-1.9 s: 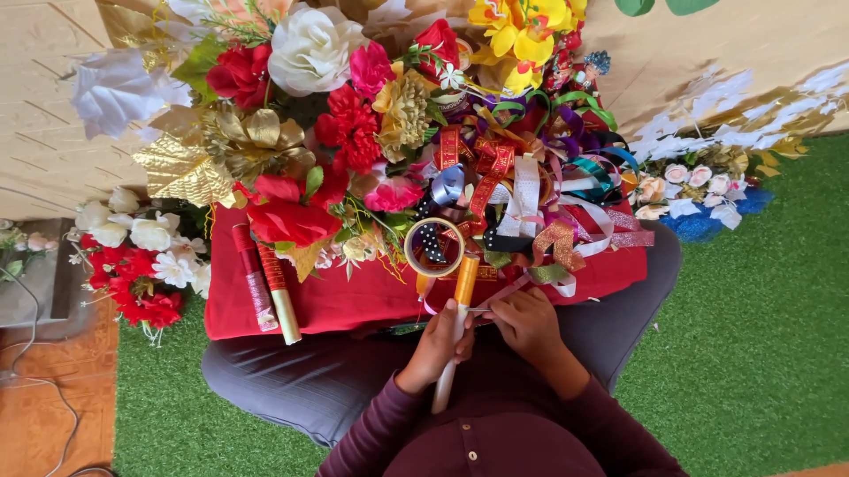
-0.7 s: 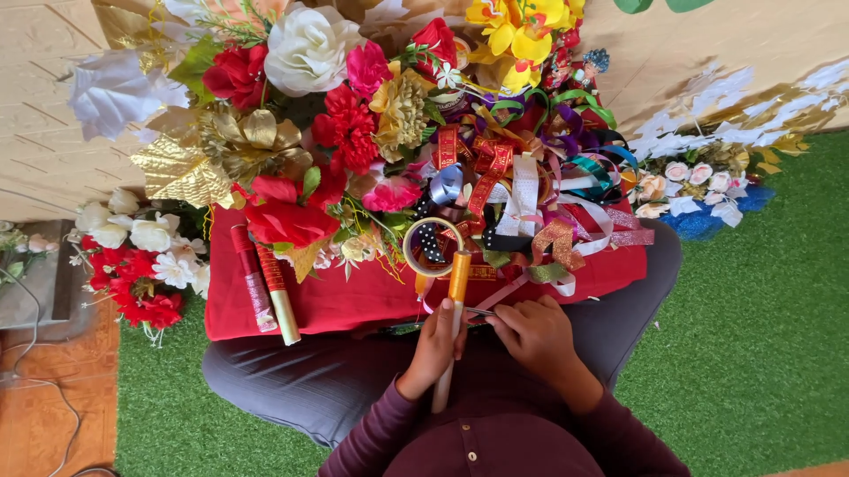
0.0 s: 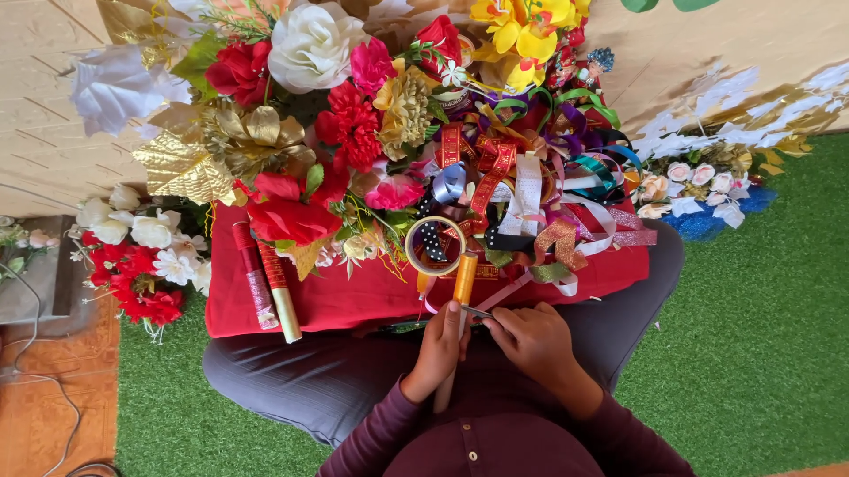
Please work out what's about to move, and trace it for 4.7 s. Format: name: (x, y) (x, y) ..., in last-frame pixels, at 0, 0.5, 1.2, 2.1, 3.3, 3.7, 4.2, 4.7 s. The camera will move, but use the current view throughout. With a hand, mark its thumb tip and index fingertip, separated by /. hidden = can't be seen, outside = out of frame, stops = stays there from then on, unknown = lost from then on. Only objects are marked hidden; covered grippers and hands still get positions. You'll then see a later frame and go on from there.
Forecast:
white tube wrapped in orange ribbon: (456, 326) (458, 325) (457, 325) (457, 326) (457, 325) (449, 324) (453, 322) (398, 299)
scissors with red and black handles: (487, 315) (491, 315) (489, 315) (488, 318) (565, 272) (595, 244) (669, 238) (651, 230)
left hand: (449, 302)/(472, 327) (451, 301)/(473, 326) (448, 300)/(472, 326) (447, 301)/(470, 330) (456, 309)/(474, 325) (452, 311)/(472, 318) (453, 317)/(475, 329) (393, 299)/(413, 300)
right hand: (490, 321)/(495, 319) (493, 322)/(498, 319) (491, 322)/(497, 319) (490, 324)/(495, 323) (554, 274)/(553, 269) (583, 234)/(584, 229) (677, 230)/(677, 223) (644, 227)/(674, 214)

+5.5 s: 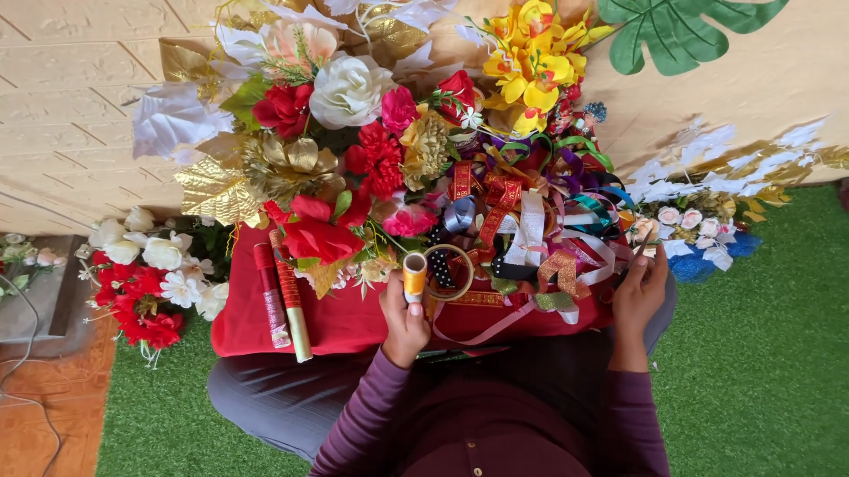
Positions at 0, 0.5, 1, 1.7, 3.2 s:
scissors with red and black handles: (638, 254) (634, 258) (634, 255) (628, 264) (623, 294)
left hand: (410, 305)/(424, 288) (434, 305)/(434, 299) (425, 291)/(426, 292) (438, 287)/(428, 296) (433, 291)/(427, 299)
right hand: (644, 259)/(663, 245) (643, 258)/(661, 245) (641, 258)/(657, 246) (654, 257)/(680, 242) (531, 212)/(531, 192)

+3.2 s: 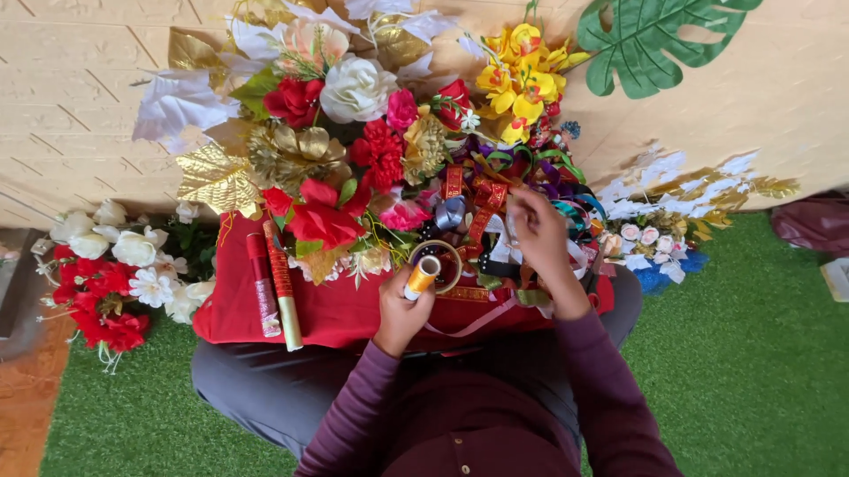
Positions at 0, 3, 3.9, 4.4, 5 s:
white tube wrapped in orange ribbon: (411, 294) (404, 278) (404, 286) stops
dark brown ribbon: hidden (685, 164) (470, 259) (482, 239) (453, 229)
left hand: (426, 281)/(420, 288) (420, 265)/(412, 280) (442, 287)/(421, 291) (433, 270)/(425, 269) (418, 271)/(414, 285)
right hand: (513, 210)/(512, 192) outside (511, 227)/(498, 206) (541, 184)/(530, 169) (512, 199)/(489, 182)

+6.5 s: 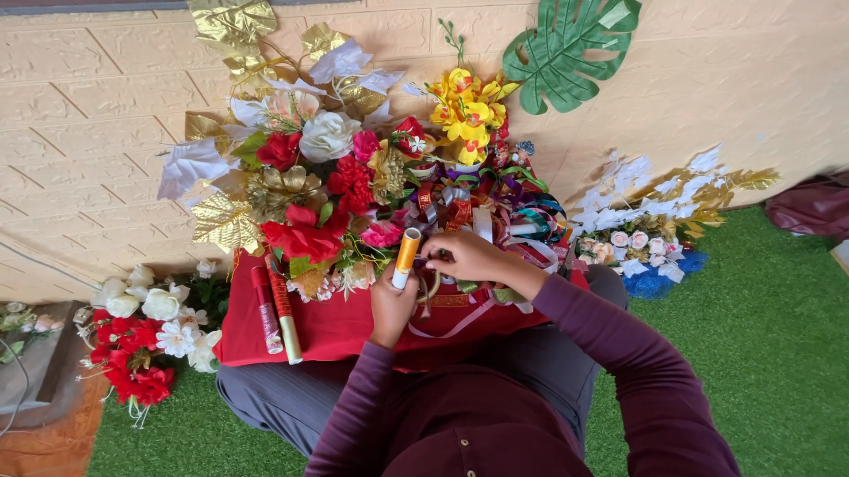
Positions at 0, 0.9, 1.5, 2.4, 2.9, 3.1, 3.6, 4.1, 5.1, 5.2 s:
white tube wrapped in orange ribbon: (399, 278) (402, 288) (395, 287) (394, 285) (393, 285) (394, 285) (401, 283) (416, 293) stops
dark brown ribbon: (424, 262) (429, 265) (423, 268) (423, 274) (421, 277) (424, 278) (436, 281) (438, 296) stops
left hand: (413, 277)/(409, 278) (417, 284)/(412, 281) (407, 281)/(406, 278) (407, 271)/(405, 280) (407, 270)/(399, 263) (411, 273)/(407, 288) (412, 281)/(407, 277) (436, 290)/(433, 280) (431, 294)/(423, 280) (432, 294)/(421, 278)
right hand: (428, 260)/(424, 256) (413, 259)/(406, 249) (427, 267)/(421, 262) (430, 280)/(427, 276) (431, 282)/(428, 280) (436, 278)/(432, 278) (447, 276)/(444, 278) (445, 284)/(439, 275) (444, 278)/(441, 267) (450, 271)/(446, 265)

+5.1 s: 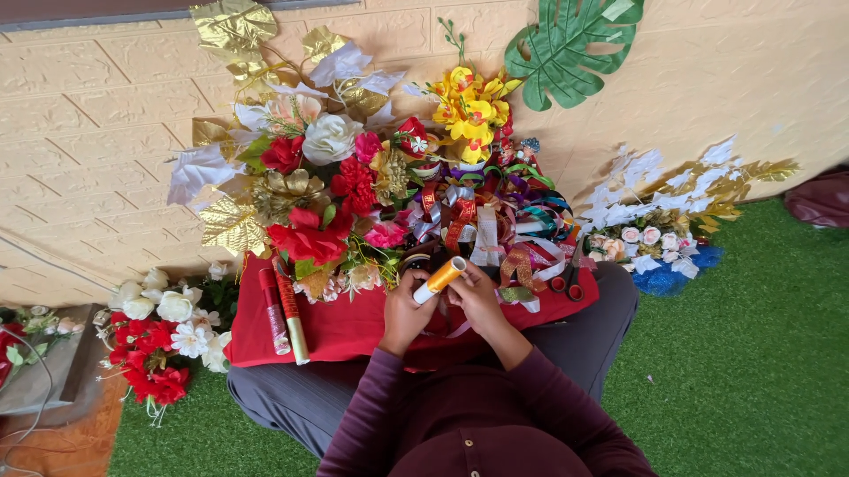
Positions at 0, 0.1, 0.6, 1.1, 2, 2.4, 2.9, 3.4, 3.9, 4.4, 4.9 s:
white tube wrapped in orange ribbon: (423, 294) (423, 294) (415, 295) (425, 296) (426, 297) (426, 297) (452, 312) (476, 347) (471, 353) stops
dark brown ribbon: (443, 302) (444, 302) (463, 274) (439, 263) (437, 260) (437, 260) (405, 285) (419, 303) stops
left hand: (436, 293)/(427, 279) (436, 293)/(426, 278) (423, 295)/(423, 295) (439, 303)/(427, 302) (437, 299)/(429, 302) (438, 298)/(430, 301) (447, 307)/(451, 339) (467, 334)/(489, 359) (462, 342)/(488, 337) (454, 333)/(478, 356) (457, 335)/(479, 358)
right hand: (449, 277)/(446, 266) (454, 270)/(450, 265) (478, 280)/(480, 275) (442, 304)/(442, 297) (450, 301)/(459, 295) (448, 299)/(460, 292) (453, 309)/(448, 296) (478, 334)/(468, 325) (471, 341)/(463, 331) (468, 342)/(476, 331) (474, 344)/(492, 340)

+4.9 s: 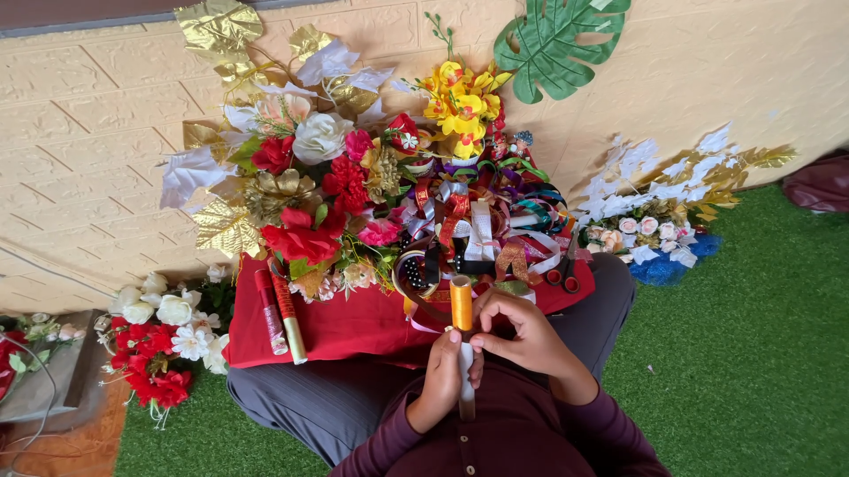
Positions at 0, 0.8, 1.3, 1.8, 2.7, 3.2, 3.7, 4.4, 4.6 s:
white tube wrapped in orange ribbon: (464, 347) (467, 349) (473, 354) (473, 356) (494, 370) (489, 367) (490, 363) (480, 357) (481, 348)
dark brown ribbon: (418, 303) (420, 304) (424, 307) (424, 308) (435, 311) stops
left hand: (454, 331)/(477, 352) (456, 330)/(483, 354) (464, 334)/(489, 361) (464, 335)/(489, 368) (487, 356)/(515, 371) (484, 349)/(500, 375) (485, 348)/(498, 373) (468, 337)/(495, 367) (470, 346)/(499, 349)
right hand: (470, 338)/(488, 334) (475, 328)/(465, 311) (481, 339)/(464, 329) (481, 342)/(461, 329) (510, 358)/(489, 348) (504, 354)/(474, 335) (506, 348)/(482, 344) (492, 342)/(469, 334) (495, 331)/(473, 323)

